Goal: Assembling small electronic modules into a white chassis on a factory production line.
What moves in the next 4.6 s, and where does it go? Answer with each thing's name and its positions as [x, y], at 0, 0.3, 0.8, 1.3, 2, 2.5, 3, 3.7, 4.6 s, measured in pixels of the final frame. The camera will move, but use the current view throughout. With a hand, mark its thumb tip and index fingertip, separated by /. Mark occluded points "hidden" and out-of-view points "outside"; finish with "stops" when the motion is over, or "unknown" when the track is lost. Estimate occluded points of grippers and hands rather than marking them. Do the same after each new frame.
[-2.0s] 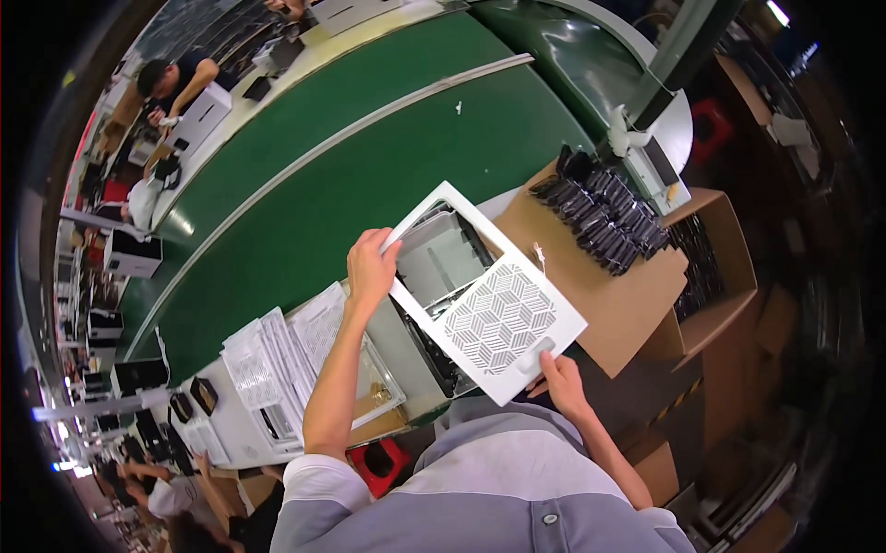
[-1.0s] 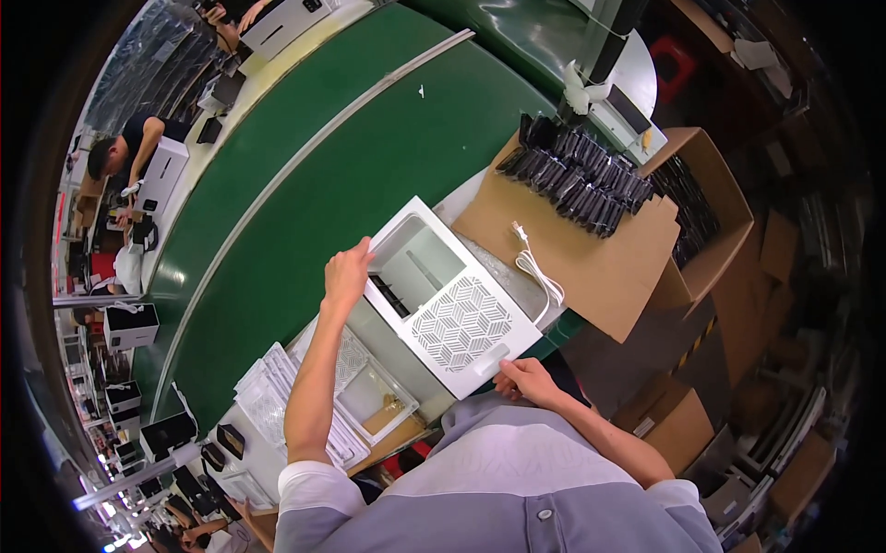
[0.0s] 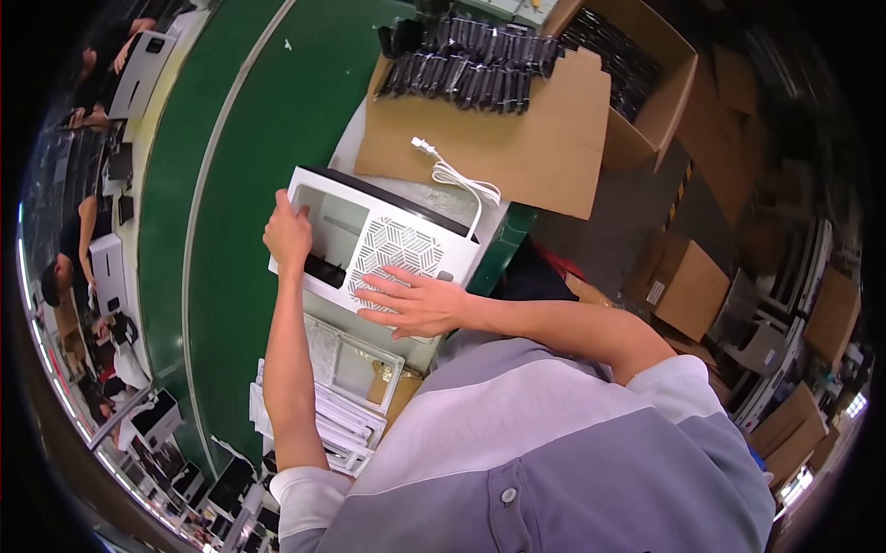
white and black chassis with power cord: [378, 246] [378, 246] [371, 247] [331, 281] [339, 259] [329, 259] stops
black control panel module: hidden hidden [518, 99] [531, 109] [528, 166] [492, 230] [515, 263] [519, 277] [514, 274]
left hand: [303, 208]/[288, 198] [302, 220]/[278, 198] [449, 300]/[438, 295] [308, 297]/[293, 282] [350, 291]/[302, 273] [491, 270]/[470, 252] [502, 292]/[474, 256] [498, 302]/[432, 247] [478, 291]/[477, 270]
right hand: [396, 335]/[364, 309] [445, 292]/[428, 271] [531, 100]/[533, 108] [538, 102]/[540, 110] [567, 156]/[573, 174] [563, 162]/[522, 131] [536, 200]/[546, 207] [543, 221]/[544, 235] [535, 251]/[531, 238]

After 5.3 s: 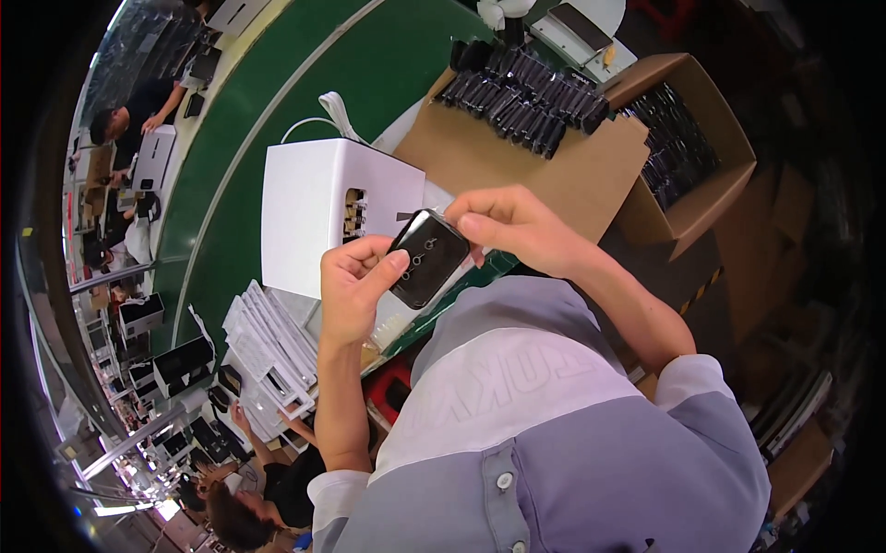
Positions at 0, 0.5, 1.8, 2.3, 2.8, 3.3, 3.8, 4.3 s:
white and black chassis with power cord: [336, 217] [336, 217] [331, 226] [327, 221] [333, 202] [348, 185] [330, 219] [325, 216]
black control panel module: [425, 259] [420, 241] [391, 205] [369, 208] [394, 205] [377, 210] [359, 212] [356, 210]
left hand: [402, 257]/[408, 249] [399, 243]/[418, 242] [267, 227]/[273, 224] [282, 205]/[273, 195] [353, 220]/[352, 210] [329, 201]/[318, 152] [277, 204]/[269, 195] [278, 206]/[274, 196]
right hand: [458, 232]/[450, 240] [443, 246]/[450, 261] [391, 194]/[404, 212] [371, 200]/[386, 214] [395, 196]/[410, 213] [376, 206]/[393, 219] [357, 212]/[374, 222] [359, 209]/[375, 218]

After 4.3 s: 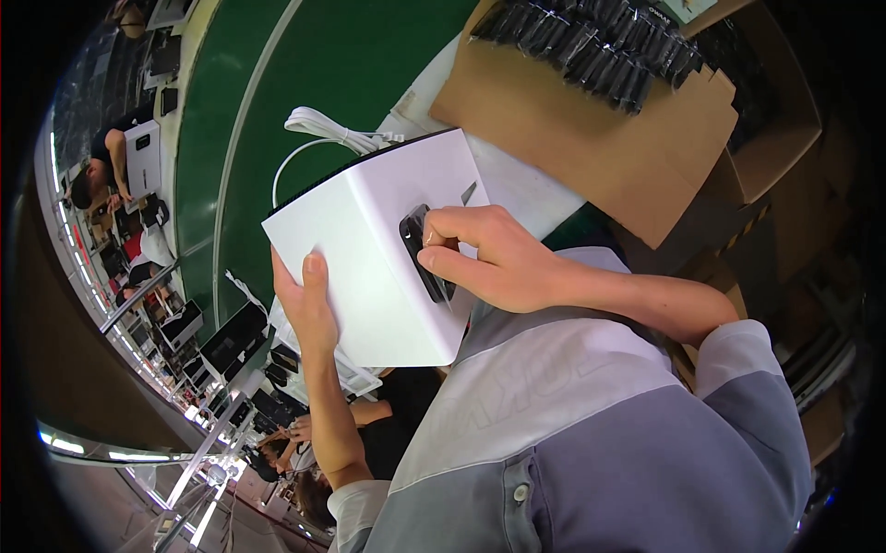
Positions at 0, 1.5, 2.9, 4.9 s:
white and black chassis with power cord: [377, 246] [378, 242] [373, 235] outside
black control panel module: [426, 253] [415, 234] [406, 237] hidden
left hand: [309, 250]/[296, 221] [303, 244]/[291, 215] [311, 273]/[310, 253] [389, 230]/[379, 216]
right hand: [431, 256]/[453, 258] [507, 251]/[514, 242] [447, 222]/[451, 235] [519, 138]/[510, 111]

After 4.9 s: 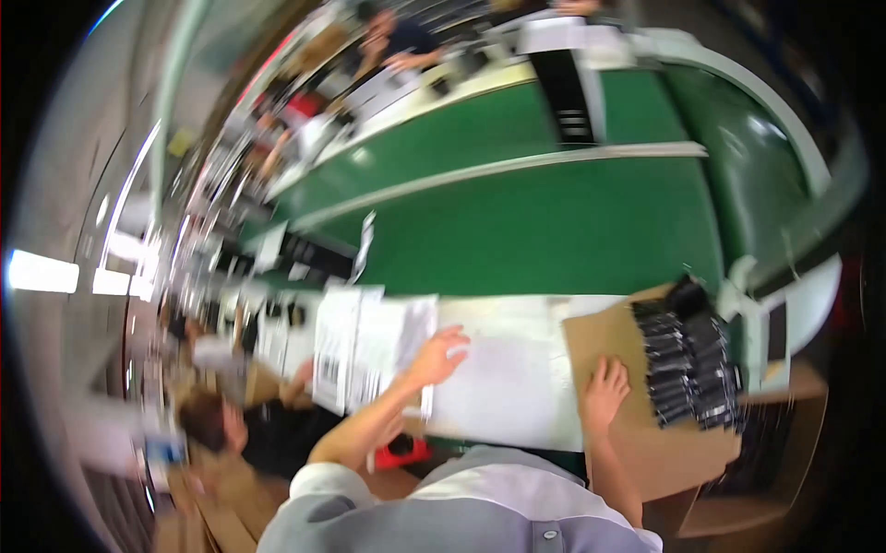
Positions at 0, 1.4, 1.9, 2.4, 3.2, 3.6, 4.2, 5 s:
white and black chassis with power cord: [307, 259] [308, 255] [369, 250] [518, 377] [526, 380] stops
white vented cover panel: [408, 353] [408, 353] [408, 353] [408, 353] [407, 361] [400, 339] [503, 403] [530, 387]
left hand: [464, 356]/[467, 341] [286, 235]/[293, 210] [306, 205]/[332, 164] [514, 299]/[531, 292] [427, 387]/[419, 382] [389, 391]/[383, 383] [378, 360]/[343, 321] [512, 303]/[513, 294]
right hand: [584, 379]/[595, 359] [548, 398]/[548, 394] [566, 339]/[543, 350] [599, 391]/[603, 382] [611, 397]/[620, 382] [600, 405]/[614, 383] [590, 442]/[581, 429] [534, 456]/[516, 468]

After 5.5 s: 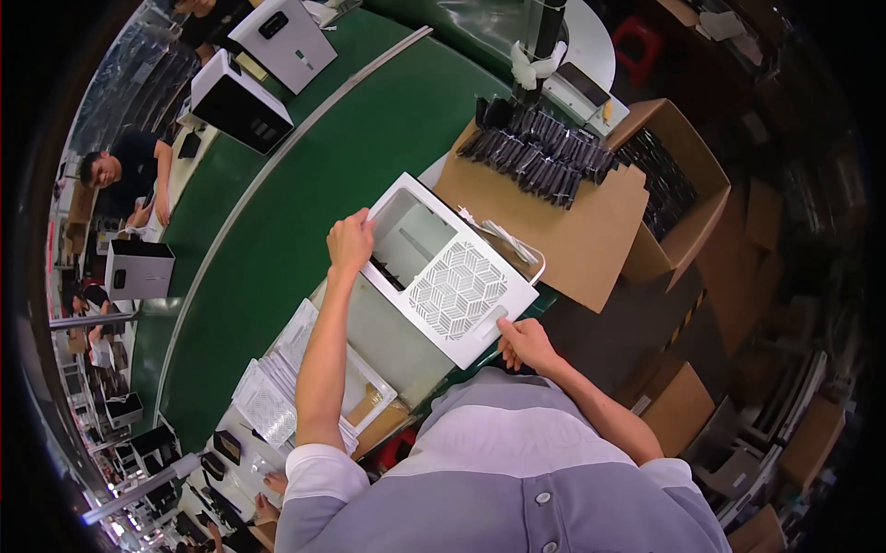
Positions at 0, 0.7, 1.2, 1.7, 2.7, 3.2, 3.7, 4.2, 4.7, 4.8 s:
white and black chassis with power cord: [443, 268] [443, 268] [443, 268] [454, 272] [392, 257] stops
white vented cover panel: [443, 271] [439, 272] [445, 266] [421, 259] hidden hidden hidden hidden hidden hidden
black control panel module: hidden hidden [574, 189] [567, 191] [600, 251] [563, 287] [563, 290] [570, 294] [556, 290] [555, 297]
left hand: [375, 222]/[367, 211] [387, 212]/[372, 203] [483, 334]/[481, 316] [474, 332]/[464, 318] [534, 286]/[520, 257] [531, 285]/[519, 261] [512, 279]/[507, 280] [517, 296]/[515, 291] [485, 288]/[482, 287] [510, 293]/[503, 280]
right hand: [502, 318]/[504, 348] [433, 334]/[425, 286] [560, 269]/[559, 264] [557, 197]/[556, 200] [612, 264]/[585, 256] [563, 283]/[554, 281] [559, 287]/[552, 287] [568, 282]/[543, 277] [564, 280]/[544, 277] [563, 282]/[536, 271]

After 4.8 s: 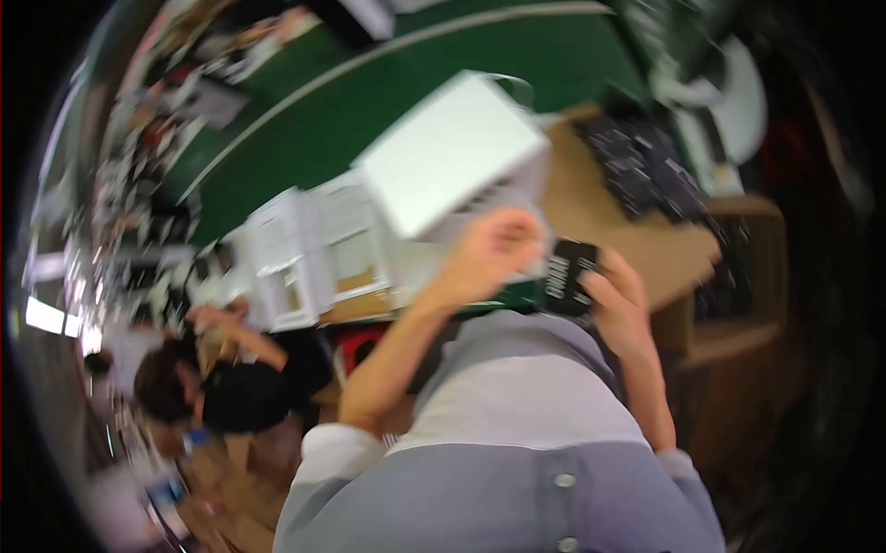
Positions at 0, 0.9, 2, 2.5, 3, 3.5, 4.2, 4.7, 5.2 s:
white and black chassis with power cord: [450, 159] [450, 159] [450, 159] [450, 159] [450, 159] [450, 159] [450, 159] [450, 159] [462, 177]
black control panel module: [570, 278] [541, 281] [561, 257] [569, 251] [563, 259] [563, 253] [545, 243] [542, 229] [564, 221]
left hand: [536, 250]/[539, 237] [534, 251]/[522, 253] [522, 276]/[517, 278] [530, 276]/[520, 277] [505, 239]/[517, 246] [537, 264]/[531, 257] [527, 264]/[520, 258] [520, 266]/[522, 236] [440, 116]/[441, 123]
right hand: [587, 277]/[572, 252] [564, 261]/[562, 255] [582, 257]/[566, 241] [583, 259]/[576, 249] [579, 263]/[568, 248] [572, 257]/[572, 261] [554, 257]/[558, 251] [540, 241]/[540, 245] [557, 226]/[556, 240]

